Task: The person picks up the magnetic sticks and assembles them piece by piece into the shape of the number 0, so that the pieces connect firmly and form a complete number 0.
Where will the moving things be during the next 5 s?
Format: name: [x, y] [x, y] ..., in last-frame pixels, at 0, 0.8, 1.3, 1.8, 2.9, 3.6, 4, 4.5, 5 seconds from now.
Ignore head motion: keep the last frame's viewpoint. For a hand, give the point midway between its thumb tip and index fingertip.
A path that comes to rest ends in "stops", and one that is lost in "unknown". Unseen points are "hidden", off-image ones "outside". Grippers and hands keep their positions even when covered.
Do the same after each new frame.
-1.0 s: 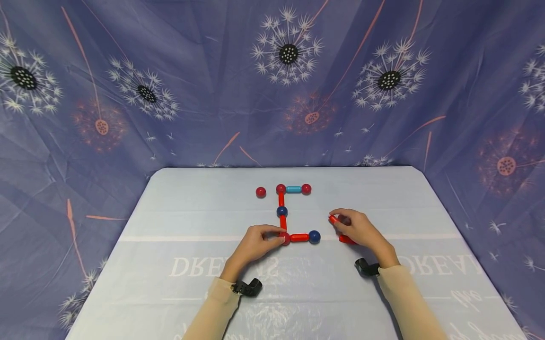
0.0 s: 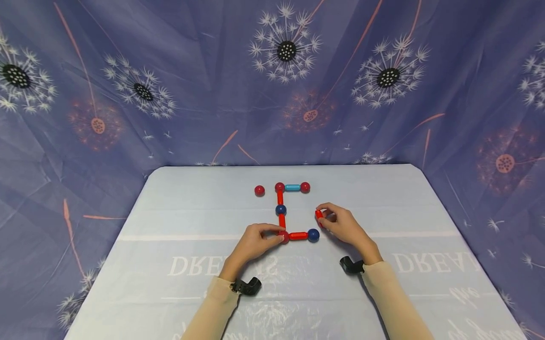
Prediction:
left hand: [284, 237] [284, 237] [284, 237] [284, 237] [283, 237] [284, 236] [268, 211] [259, 190] [261, 192]
right hand: [319, 217] [316, 215] [314, 216] [313, 221] [315, 233] [315, 241] stops

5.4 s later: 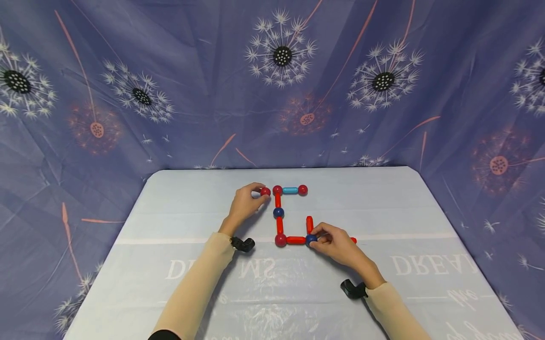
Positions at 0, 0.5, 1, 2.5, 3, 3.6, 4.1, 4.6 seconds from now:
red magnetic ball: [266, 193] [282, 192] [295, 195] [305, 211] stops
left hand: [266, 192] [285, 192] [298, 195] [307, 211] [308, 211] [301, 209] [281, 208] [279, 212]

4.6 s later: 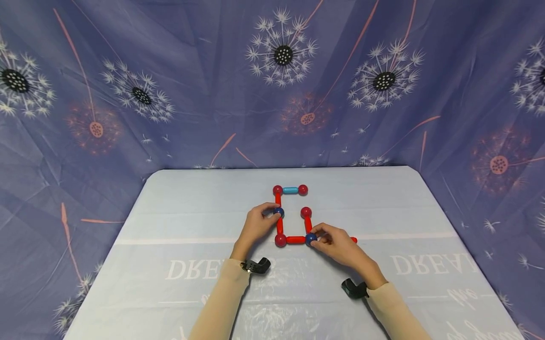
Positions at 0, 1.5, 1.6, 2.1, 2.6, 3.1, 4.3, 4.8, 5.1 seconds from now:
red magnetic stick: [353, 240] [346, 242] [346, 242] [343, 239] [332, 228] [324, 220] [310, 197] [304, 201] [304, 201]
right hand: [312, 242] [342, 244] [342, 244] [340, 242] [331, 232] [323, 220] [311, 193] [305, 195] [306, 196]

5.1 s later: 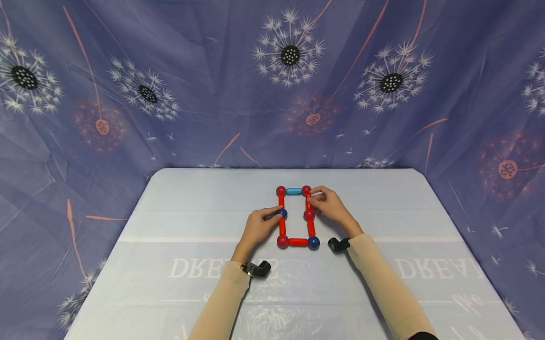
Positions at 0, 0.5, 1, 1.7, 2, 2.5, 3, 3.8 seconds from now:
red magnetic stick: [312, 229] [312, 229] [312, 229] [312, 229] [312, 229] [315, 228] [308, 220] [301, 205]
red magnetic stick: [308, 202] [308, 202] [309, 202] [309, 202] [309, 202] [310, 202] [304, 196] [299, 184]
red magnetic ball: [309, 215] [309, 215] [309, 215] [311, 215] [312, 214] [312, 215] [305, 208] [298, 194]
magnetic stick and ball assembly: [295, 217] [295, 217] [295, 217] [298, 217] [299, 216] [298, 216] [292, 209] [286, 195]
left hand: [282, 213] [282, 213] [282, 213] [284, 213] [284, 213] [283, 214] [277, 206] [272, 192]
right hand: [310, 197] [310, 197] [310, 202] [312, 212] [312, 211] [314, 213] [308, 207] [301, 193]

